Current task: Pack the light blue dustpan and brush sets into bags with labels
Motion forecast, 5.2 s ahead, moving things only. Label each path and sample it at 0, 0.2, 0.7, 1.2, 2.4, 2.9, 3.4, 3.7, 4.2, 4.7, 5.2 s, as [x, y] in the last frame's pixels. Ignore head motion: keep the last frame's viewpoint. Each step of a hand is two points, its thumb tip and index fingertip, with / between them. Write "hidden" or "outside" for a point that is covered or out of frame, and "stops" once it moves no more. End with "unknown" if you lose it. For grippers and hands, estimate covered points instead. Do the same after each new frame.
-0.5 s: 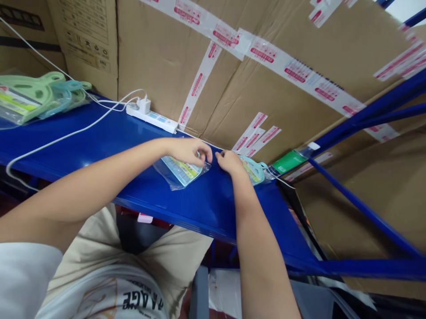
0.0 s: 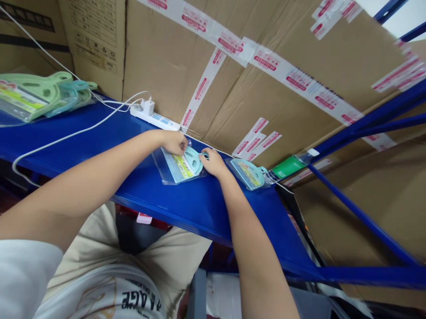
light blue dustpan: [185, 165] [186, 152] [190, 150] [196, 147] [199, 142] [196, 134] [180, 116] [183, 115] [202, 141] [206, 143] [210, 141]
light blue hand brush: [188, 163] [190, 153] [193, 151] [200, 147] [204, 142] [200, 134] [184, 116] [187, 115] [206, 141] [209, 143] [213, 141]
clear plastic bag: [180, 166] [183, 154] [187, 152] [193, 150] [200, 145] [201, 139] [214, 136] [206, 161] stops
yellow and white label card: [182, 166] [181, 151] [185, 149] [189, 146] [193, 140] [189, 134] [174, 115] [176, 114] [192, 140] [184, 140] [165, 145]
left hand: [181, 156]/[184, 156] [179, 145]/[183, 143] [173, 146]/[179, 142] [183, 140]/[184, 145] [194, 139]/[194, 137] [188, 130]/[188, 128] [171, 114]/[170, 111] [173, 113]/[173, 111] [186, 135]/[190, 134] [183, 133]/[182, 128] [181, 127]/[178, 123]
right hand: [199, 156]/[198, 155] [202, 159]/[205, 165] [205, 156]/[210, 160] [220, 136]/[219, 146] [228, 137]/[224, 141] [209, 152]/[212, 152] [225, 154]/[228, 155] [232, 152]/[231, 156] [223, 141]/[227, 147] [229, 141]/[231, 147] [236, 140]/[236, 149]

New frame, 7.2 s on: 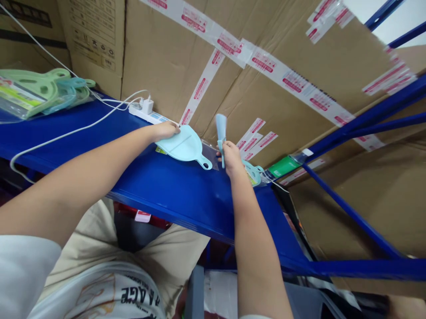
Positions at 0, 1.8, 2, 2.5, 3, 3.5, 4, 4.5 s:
light blue dustpan: [183, 145] [190, 162] stops
light blue hand brush: [221, 135] [226, 139] [233, 143] [225, 131] [216, 132] [207, 140] [214, 143] [213, 141]
left hand: [178, 133]/[181, 136] [174, 130]/[178, 129] [174, 130]/[178, 130] [176, 129]/[178, 131] [195, 126]/[194, 132] [193, 116]/[194, 129] [209, 146]/[210, 137] [209, 143]/[211, 135]
right hand: [216, 143]/[220, 146] [234, 134]/[233, 142] [245, 136]/[243, 141] [225, 137]/[235, 132] [220, 139]/[227, 126] [218, 144]/[219, 129] [234, 140]/[225, 125] [229, 133]/[221, 125]

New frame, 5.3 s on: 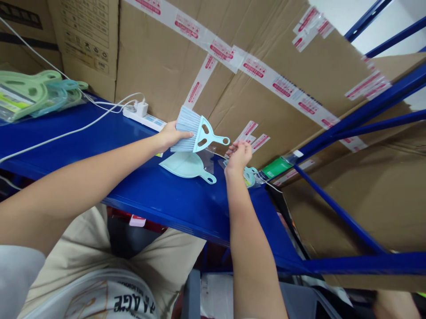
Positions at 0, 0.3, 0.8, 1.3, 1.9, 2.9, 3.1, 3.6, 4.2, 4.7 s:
light blue dustpan: [184, 165] [184, 165] [184, 165] [184, 165] [184, 165] [184, 165] [184, 165] [187, 168] [187, 150] [188, 139]
light blue hand brush: [198, 134] [198, 141] [199, 147] [206, 143] [204, 145] [190, 163] [190, 166] [191, 168] [193, 152] [192, 142]
left hand: [194, 137]/[193, 127] [195, 143]/[194, 135] [194, 142]/[190, 141] [195, 152]/[192, 148] [185, 140]/[184, 137] [180, 139]/[179, 136] [181, 139]/[179, 136] [182, 142]/[181, 138] [189, 136]/[187, 140] [186, 137]/[189, 130]
right hand: [236, 140]/[234, 139] [204, 149]/[204, 141] [201, 155]/[206, 158] [211, 150]/[215, 153] [207, 152]/[213, 157] [193, 172]/[196, 173] [198, 173]/[197, 173] [199, 174]/[199, 170] [201, 162]/[203, 155] [200, 150]/[206, 153]

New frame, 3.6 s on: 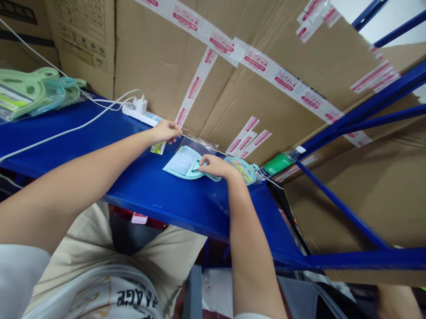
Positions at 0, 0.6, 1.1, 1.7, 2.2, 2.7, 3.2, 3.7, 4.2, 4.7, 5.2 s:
light blue dustpan: [186, 165] [187, 147] [187, 135] [189, 135] [188, 135] [188, 133] [183, 125] [166, 123] [177, 131] [185, 131] [189, 134]
light blue hand brush: [191, 165] [193, 149] [192, 138] [193, 137] [193, 137] [192, 135] [187, 128] [169, 125] [181, 133] [189, 133] [192, 136]
left hand: [182, 139]/[180, 135] [188, 132]/[187, 137] [186, 134]/[189, 127] [186, 136]/[190, 126] [186, 136]/[190, 126] [187, 110]/[193, 123] [184, 127]/[183, 121] [167, 124]/[164, 119] [178, 130]/[177, 126] [184, 128]/[184, 123] [184, 127]/[182, 126]
right hand: [199, 171]/[200, 167] [201, 159]/[203, 152] [200, 147]/[206, 150] [202, 145]/[210, 146] [200, 146]/[208, 146] [202, 144]/[209, 145] [210, 142]/[213, 141] [214, 158]/[215, 153] [214, 155]/[219, 149] [210, 144]/[218, 143] [212, 144]/[222, 145]

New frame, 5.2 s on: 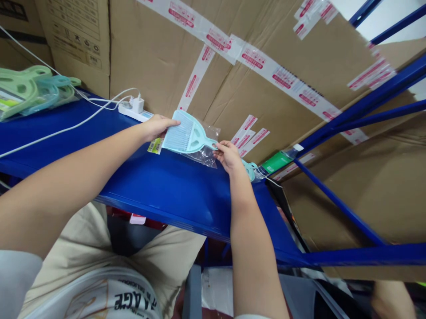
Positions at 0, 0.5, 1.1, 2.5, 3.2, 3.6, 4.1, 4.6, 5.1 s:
light blue dustpan: [187, 134] [192, 138] [192, 152] [187, 156] [187, 156] [187, 157] [188, 156] [188, 157] [178, 160]
light blue hand brush: [190, 136] [196, 140] [194, 153] [190, 156] stops
clear plastic bag: [199, 144] [199, 143] [197, 154] [192, 158] [191, 157] [192, 158] [192, 159] [192, 159] [181, 159]
yellow and white label card: [156, 145] [156, 145] [156, 147] [152, 145] [154, 141] [164, 139] [163, 138] [174, 145] [167, 153]
left hand: [182, 126]/[179, 125] [181, 131]/[181, 131] [166, 143]/[159, 133] [162, 145]/[165, 136] [161, 139]/[162, 134] [172, 133]/[175, 131] [167, 137]/[171, 137] [176, 143]/[180, 139] [175, 150]/[179, 146]
right hand: [211, 143]/[221, 144] [214, 145]/[223, 146] [216, 156]/[218, 152] [209, 160]/[212, 157] [209, 160]/[212, 158] [210, 159]/[211, 157] [208, 160]/[211, 157] [212, 158]/[212, 157] [179, 157]/[183, 158]

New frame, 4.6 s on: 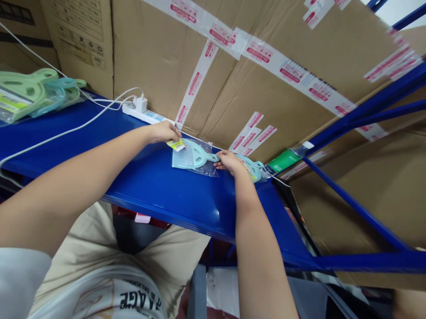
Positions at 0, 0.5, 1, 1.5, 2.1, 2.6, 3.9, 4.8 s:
light blue dustpan: [191, 156] [180, 159] stops
light blue hand brush: [194, 156] [191, 156] [188, 156] stops
clear plastic bag: [195, 158] [185, 158] [183, 158] [184, 157] [186, 158] [186, 159] [190, 160] [190, 161]
yellow and white label card: [176, 144] [171, 152] [177, 147] [176, 140] [184, 156] [185, 153] [187, 157] [189, 161]
left hand: [179, 142]/[183, 138] [178, 149]/[182, 145] [179, 147]/[184, 144] [178, 142]/[180, 138] [187, 154]/[189, 146] [187, 153]/[188, 140] [179, 175]/[177, 167] [186, 166]/[186, 168]
right hand: [215, 156]/[216, 155] [182, 155]/[186, 157] [186, 156]/[185, 152] [187, 154]/[188, 153] stops

